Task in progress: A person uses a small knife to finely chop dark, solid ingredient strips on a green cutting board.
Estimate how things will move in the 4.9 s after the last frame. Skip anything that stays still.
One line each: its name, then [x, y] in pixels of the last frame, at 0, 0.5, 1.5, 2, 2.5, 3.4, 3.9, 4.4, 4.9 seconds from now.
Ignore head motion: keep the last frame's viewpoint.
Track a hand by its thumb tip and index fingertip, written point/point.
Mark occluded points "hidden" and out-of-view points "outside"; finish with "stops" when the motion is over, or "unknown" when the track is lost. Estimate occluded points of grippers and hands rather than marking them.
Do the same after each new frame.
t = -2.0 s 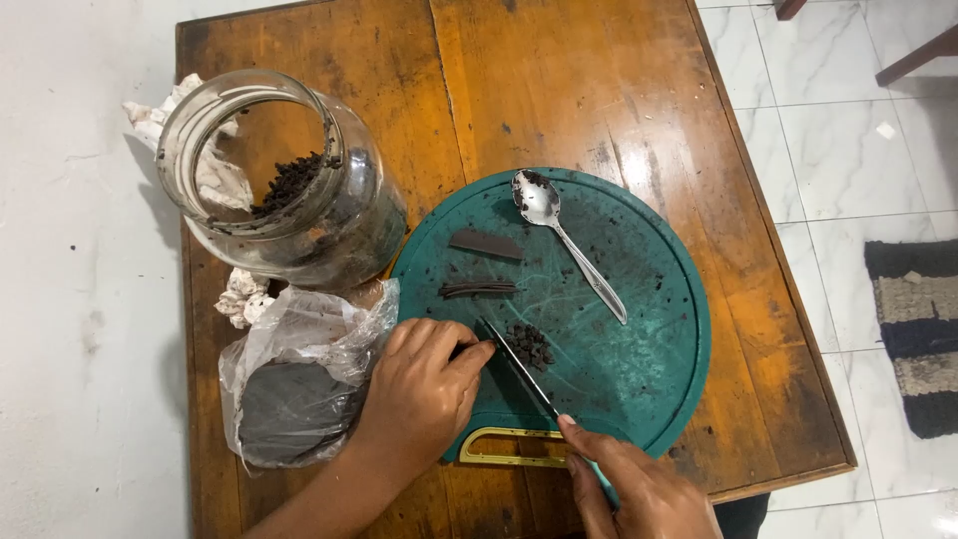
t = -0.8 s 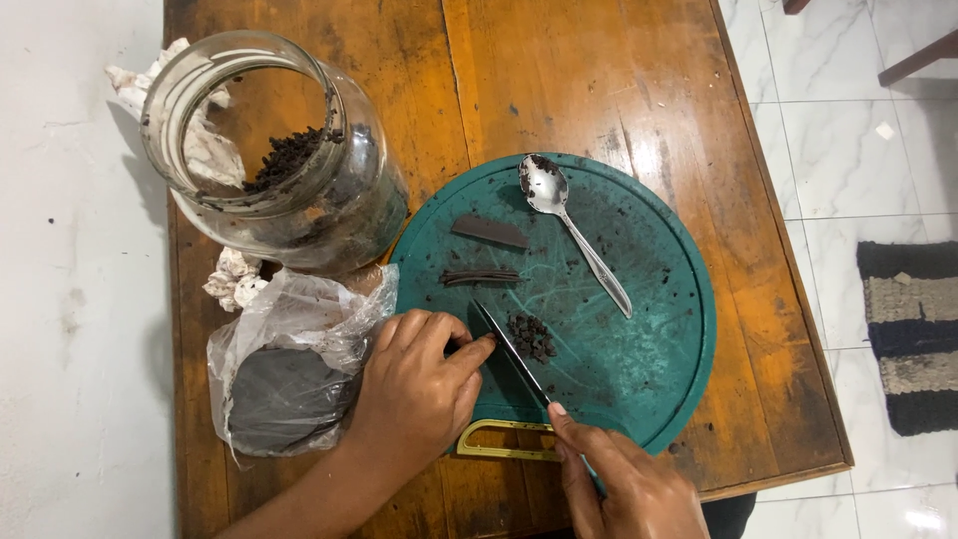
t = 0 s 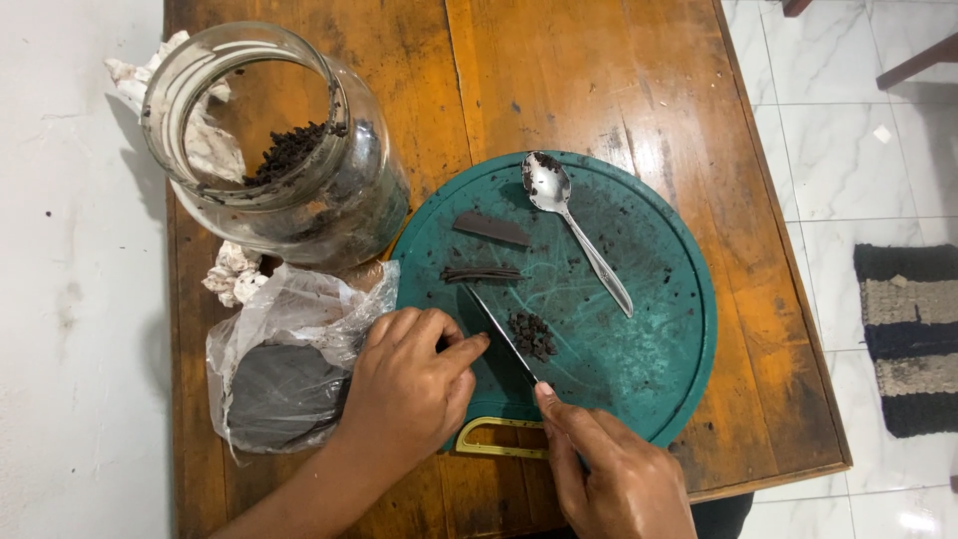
small knife with mint-green handle: [531, 377] [528, 372] [520, 366] [525, 384] [524, 402] [520, 380] [533, 394] [519, 390] [549, 401]
left hand: [461, 360]/[485, 338] [467, 357]/[482, 341] [467, 349]/[455, 349] [469, 352]/[464, 346] [464, 353]/[460, 347] [466, 360]/[464, 350] [470, 364]/[463, 352] [464, 367]/[458, 352] [473, 365]/[474, 345]
right hand: [546, 432]/[540, 385] [545, 427]/[537, 382] [537, 420]/[528, 376] [543, 430]/[534, 401] [544, 451]/[531, 407] [539, 423]/[528, 394] [547, 439]/[538, 398] [548, 427]/[520, 400] [561, 445]/[547, 403]

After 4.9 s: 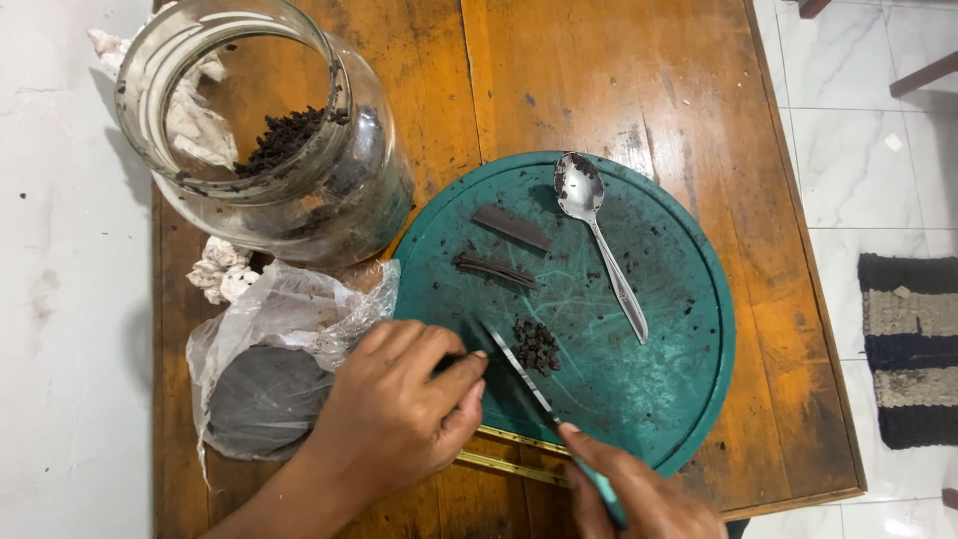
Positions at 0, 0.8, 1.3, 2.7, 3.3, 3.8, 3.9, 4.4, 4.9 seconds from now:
small knife with mint-green handle: [557, 421] [580, 433] [584, 407] [591, 383] [586, 386] [587, 381] [590, 371] [583, 371] [583, 374]
left hand: [479, 381]/[479, 359] [491, 399]/[474, 387] [499, 370]/[512, 321] [480, 367]/[507, 325] [483, 369]/[505, 330] [479, 366]/[504, 330] [482, 366]/[505, 327] [477, 361]/[498, 329] [476, 360]/[499, 330]
right hand: [568, 468]/[556, 423] [591, 474]/[590, 432] [615, 460]/[602, 408] [645, 411]/[609, 389] [620, 416]/[604, 392] [628, 407]/[600, 386] [628, 395]/[605, 379] [621, 399]/[598, 379] [621, 396]/[596, 382]

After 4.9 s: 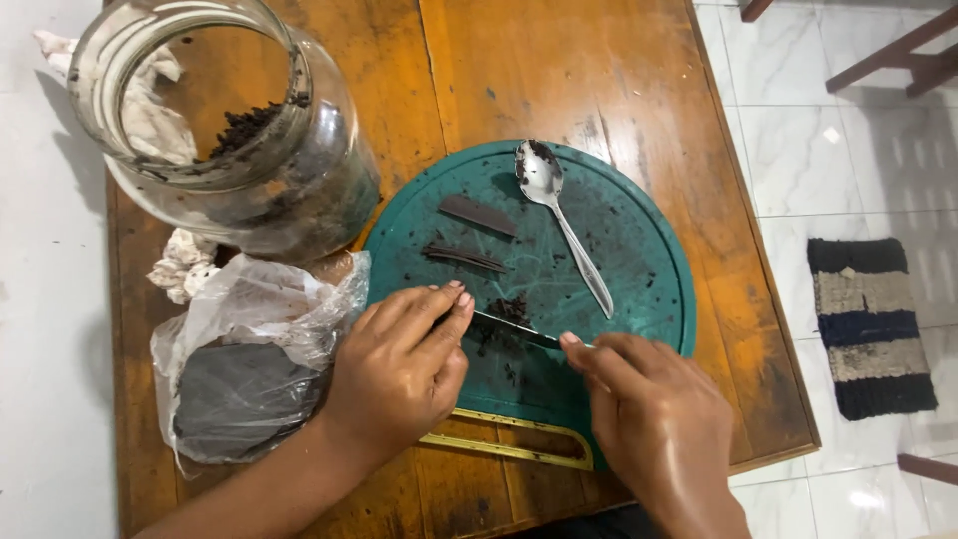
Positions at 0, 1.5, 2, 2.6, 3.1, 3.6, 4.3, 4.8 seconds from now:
small knife with mint-green handle: [552, 341] [548, 342] [544, 358] [544, 358] [543, 358] [541, 355] [537, 346] [533, 352]
right hand: [589, 360]/[566, 349] [578, 357]/[560, 348] [577, 374]/[555, 364] [583, 380]/[555, 365] [570, 373]/[556, 360] [576, 371]/[556, 360] [555, 356]/[548, 349] [553, 369]/[543, 356]

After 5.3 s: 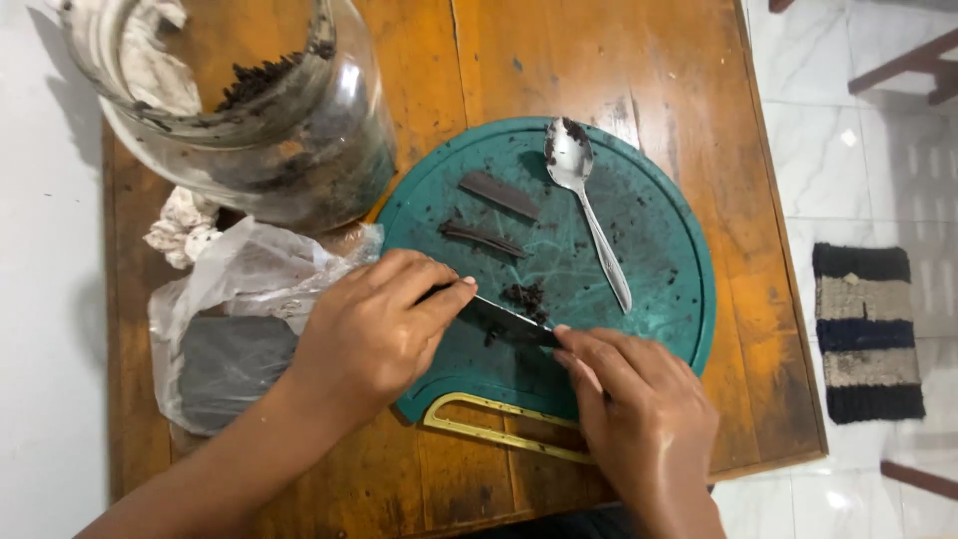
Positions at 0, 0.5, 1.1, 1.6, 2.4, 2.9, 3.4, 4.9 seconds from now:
small knife with mint-green handle: [549, 332] [543, 361] [544, 357] [534, 381] [540, 366] [542, 347] [545, 334] [554, 320]
left hand: [453, 297]/[468, 286] [423, 307]/[461, 288] [416, 317]/[457, 293] [409, 323]/[455, 300] [409, 330]/[450, 302] [409, 325]/[449, 298] [410, 317]/[448, 292] [427, 303]/[458, 283]
right hand: [567, 349]/[558, 338] [572, 397]/[559, 371] [583, 385]/[562, 368] [574, 415]/[551, 387] [595, 406]/[560, 374] [582, 369]/[563, 357] [578, 349]/[564, 347] [593, 334]/[577, 332]

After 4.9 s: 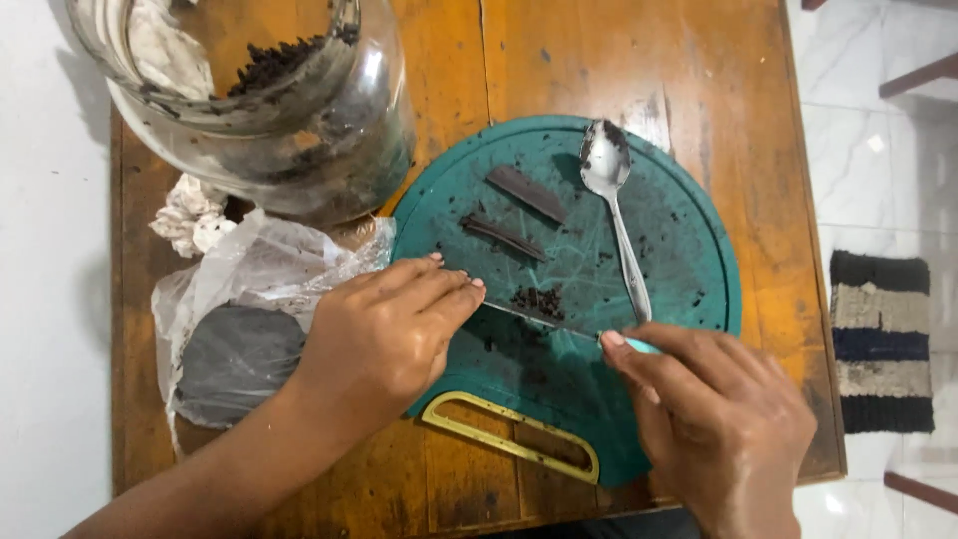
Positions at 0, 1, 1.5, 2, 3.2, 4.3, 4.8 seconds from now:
small knife with mint-green handle: [581, 334] [582, 324] [583, 329] [585, 331] [586, 332] [581, 368] [575, 359]
left hand: [446, 307]/[480, 288] [444, 289]/[481, 280] [451, 291]/[488, 276] [454, 301]/[492, 279] [467, 297]/[497, 280] [444, 311]/[487, 286] [450, 307]/[488, 284]
right hand: [622, 352]/[605, 349] [618, 337]/[605, 337] [612, 357]/[607, 339] [617, 359]/[609, 343] [612, 361]/[613, 343] [606, 381]/[600, 376] [593, 381]/[592, 369]

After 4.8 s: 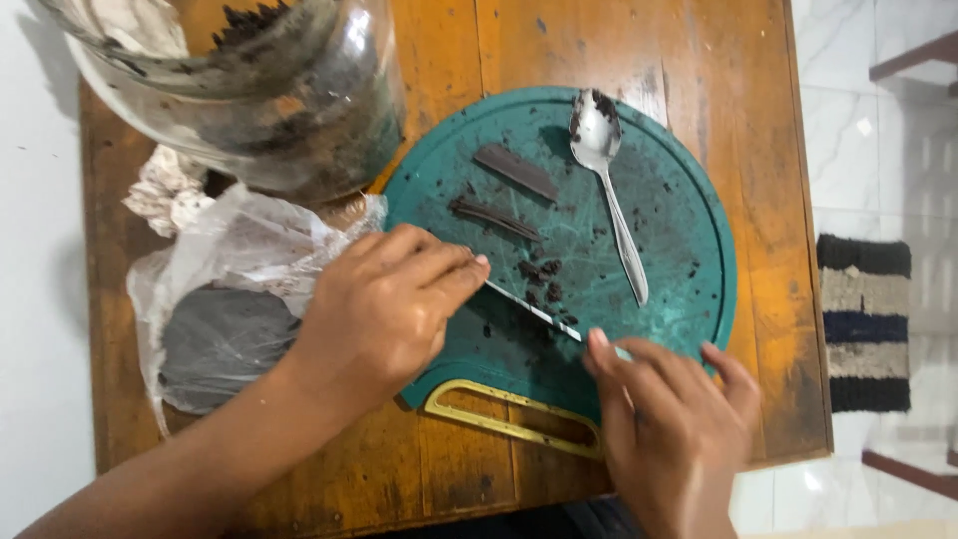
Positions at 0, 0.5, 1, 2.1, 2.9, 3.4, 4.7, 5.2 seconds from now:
small knife with mint-green handle: [573, 334] [572, 336] [578, 342] [579, 363] [578, 340] [579, 323] [581, 287] [580, 280]
left hand: [445, 282]/[485, 259] [435, 286]/[483, 260] [441, 299]/[487, 272] [466, 305]/[483, 292] [450, 305]/[476, 288] [439, 303]/[472, 283] [429, 282]/[466, 266] [427, 279]/[467, 258]
right hand: [591, 356]/[590, 344] [591, 357]/[589, 350] [601, 361]/[595, 359] [607, 384]/[603, 376] [619, 354]/[602, 355] [615, 339]/[600, 334] [608, 300]/[606, 294] [616, 285]/[602, 289]

